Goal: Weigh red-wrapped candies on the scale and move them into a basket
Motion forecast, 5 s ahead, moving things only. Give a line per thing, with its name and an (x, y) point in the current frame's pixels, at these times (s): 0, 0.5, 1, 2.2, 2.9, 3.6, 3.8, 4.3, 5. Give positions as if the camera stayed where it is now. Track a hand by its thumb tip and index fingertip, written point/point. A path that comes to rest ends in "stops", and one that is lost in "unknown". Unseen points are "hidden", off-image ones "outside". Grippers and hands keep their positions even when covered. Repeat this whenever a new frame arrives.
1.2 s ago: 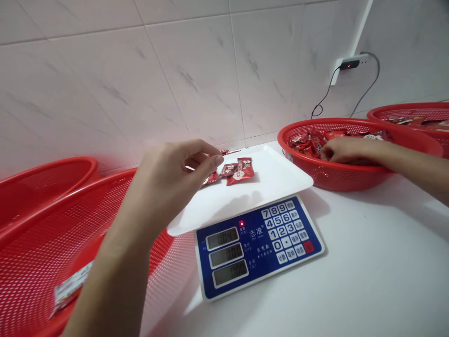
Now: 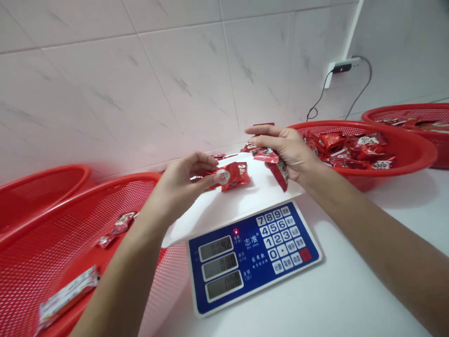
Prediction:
handful of red candies: (271, 157) (278, 152) (278, 153) (278, 168) (265, 177) (277, 161) (280, 159) (286, 156) (287, 155)
small red candy packet: (232, 175) (215, 156) (216, 154) (232, 175) hidden hidden hidden hidden hidden
red candy packet with white label: hidden hidden hidden hidden (236, 174) (224, 159) (226, 161) (217, 205) (217, 205)
left hand: (230, 175)/(220, 169) (210, 160)/(197, 157) (212, 160)/(196, 155) (214, 169)/(223, 177) (246, 170)/(237, 160) (225, 160)/(228, 158) (223, 166)/(223, 166) (207, 168)/(210, 164) (210, 169)/(211, 170)
right hand: (246, 142)/(247, 131) (252, 133)/(249, 122) (251, 136)/(246, 126) (242, 157)/(240, 154) (221, 152)/(228, 151) (242, 137)/(240, 131) (244, 136)/(243, 130) (250, 131)/(248, 127) (253, 131)/(250, 126)

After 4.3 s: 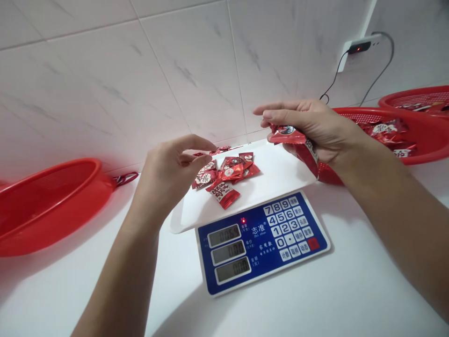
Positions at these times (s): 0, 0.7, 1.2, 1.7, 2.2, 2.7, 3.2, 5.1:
handful of red candies: (295, 143) (297, 142) (354, 106) (337, 112) (355, 99) hidden hidden hidden
red candy packet with white label: (224, 194) (224, 194) (224, 194) (224, 194) (216, 157) (307, 85) (293, 112) hidden
left hand: (214, 157)/(216, 153) (216, 158)/(217, 159) (157, 162)/(145, 150) (172, 197)/(181, 188) (226, 165)/(226, 172) (317, 94)/(301, 114) (311, 116)/(296, 140) (229, 162)/(233, 156)
right hand: (258, 117)/(255, 113) (260, 117)/(257, 112) (315, 102)/(314, 104) (310, 105)/(309, 101) (341, 77)/(342, 72) (342, 155)/(332, 148) (335, 166)/(332, 159) (330, 118)/(327, 110)

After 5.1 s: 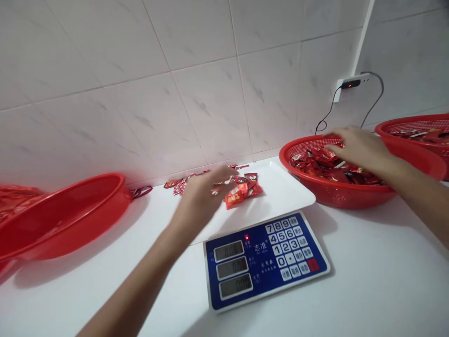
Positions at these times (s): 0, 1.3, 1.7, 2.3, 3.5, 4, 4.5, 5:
red mesh basket: (60, 217) hidden (92, 273) stops
small red candy with yellow print: (234, 198) (213, 216) stops
cluster of red candies: (249, 186) (249, 186) (249, 186) (249, 186) (235, 186) (249, 183) (252, 183) (252, 181)
red and white candy packets: (213, 194) (213, 194) (213, 194) (213, 192) (224, 187) (235, 188) (172, 174) (87, 279)
right hand: (327, 144)/(324, 137) (287, 154)/(284, 150) (275, 166)/(273, 161) (255, 198)/(254, 190) (246, 204)/(228, 181) (251, 192)/(241, 181) (260, 188)/(250, 174) (263, 186)/(251, 171)

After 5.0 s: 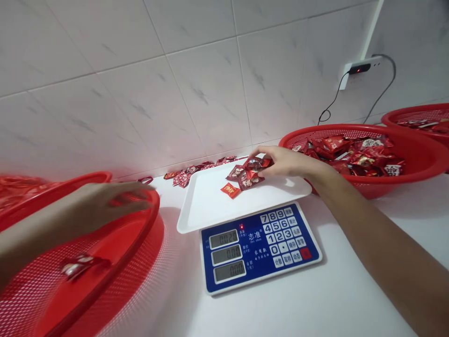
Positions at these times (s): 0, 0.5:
left hand: (168, 198)/(168, 189) (262, 174)/(256, 175)
right hand: (259, 177)/(248, 162) (255, 179)/(248, 173)

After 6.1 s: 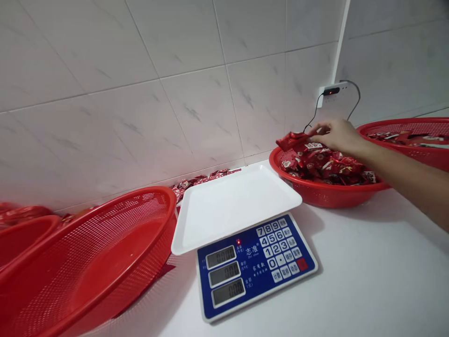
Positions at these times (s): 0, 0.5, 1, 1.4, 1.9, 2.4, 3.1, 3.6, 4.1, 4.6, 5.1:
plain red snack packet: (292, 141) (211, 162) (224, 200) stops
large red floral packet: hidden (248, 187) (259, 138) (228, 168) (232, 170) (167, 157) (152, 154) (127, 148) (126, 150) (136, 152) (157, 158)
pair of red candy packets: hidden (236, 175) (285, 135) (250, 165) (250, 169) (244, 179) (242, 189) stops
red snack packet with white picture: hidden hidden hidden hidden hidden hidden hidden hidden hidden (279, 136) (235, 178)
handful of red candies: hidden hidden hidden hidden hidden hidden hidden hidden hidden (298, 135) (258, 170)
right hand: (307, 137)/(308, 135) (240, 170)/(240, 166) (272, 139)/(259, 134) (241, 159)/(244, 154) (244, 160)/(245, 153) (240, 165)/(241, 170) (258, 150)/(257, 150) (315, 179)/(311, 176) (314, 180)/(313, 174) (279, 141)/(277, 141) (242, 179)/(239, 173)

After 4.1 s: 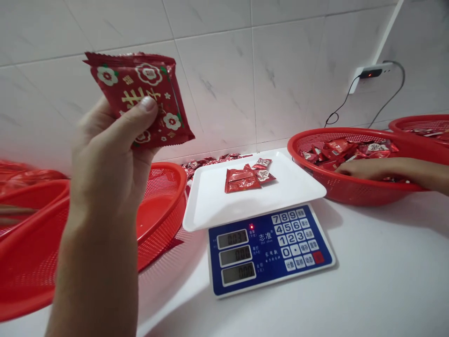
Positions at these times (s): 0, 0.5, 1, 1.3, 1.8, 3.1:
plain red snack packet: (242, 180) (242, 180) (242, 180) (242, 180) (242, 180) (234, 184)
large red floral packet: (142, 100) (152, 106) (174, 121) (186, 127) (183, 123) hidden
red snack packet with white picture: hidden (308, 116) (252, 159) (249, 168) (249, 168) (245, 193)
handful of red candies: hidden (331, 117) (278, 153) (280, 146) (307, 127) (347, 150)
left hand: (165, 108)/(159, 93) (172, 119)/(169, 99) (186, 124)/(187, 114) (196, 130)/(197, 119) (198, 131)/(194, 117) (267, 201)/(271, 161)
right hand: (335, 172)/(336, 165) (307, 122)/(303, 123) (260, 161)/(255, 155) (261, 147)/(260, 137) (282, 127)/(292, 125) (336, 152)/(336, 140)

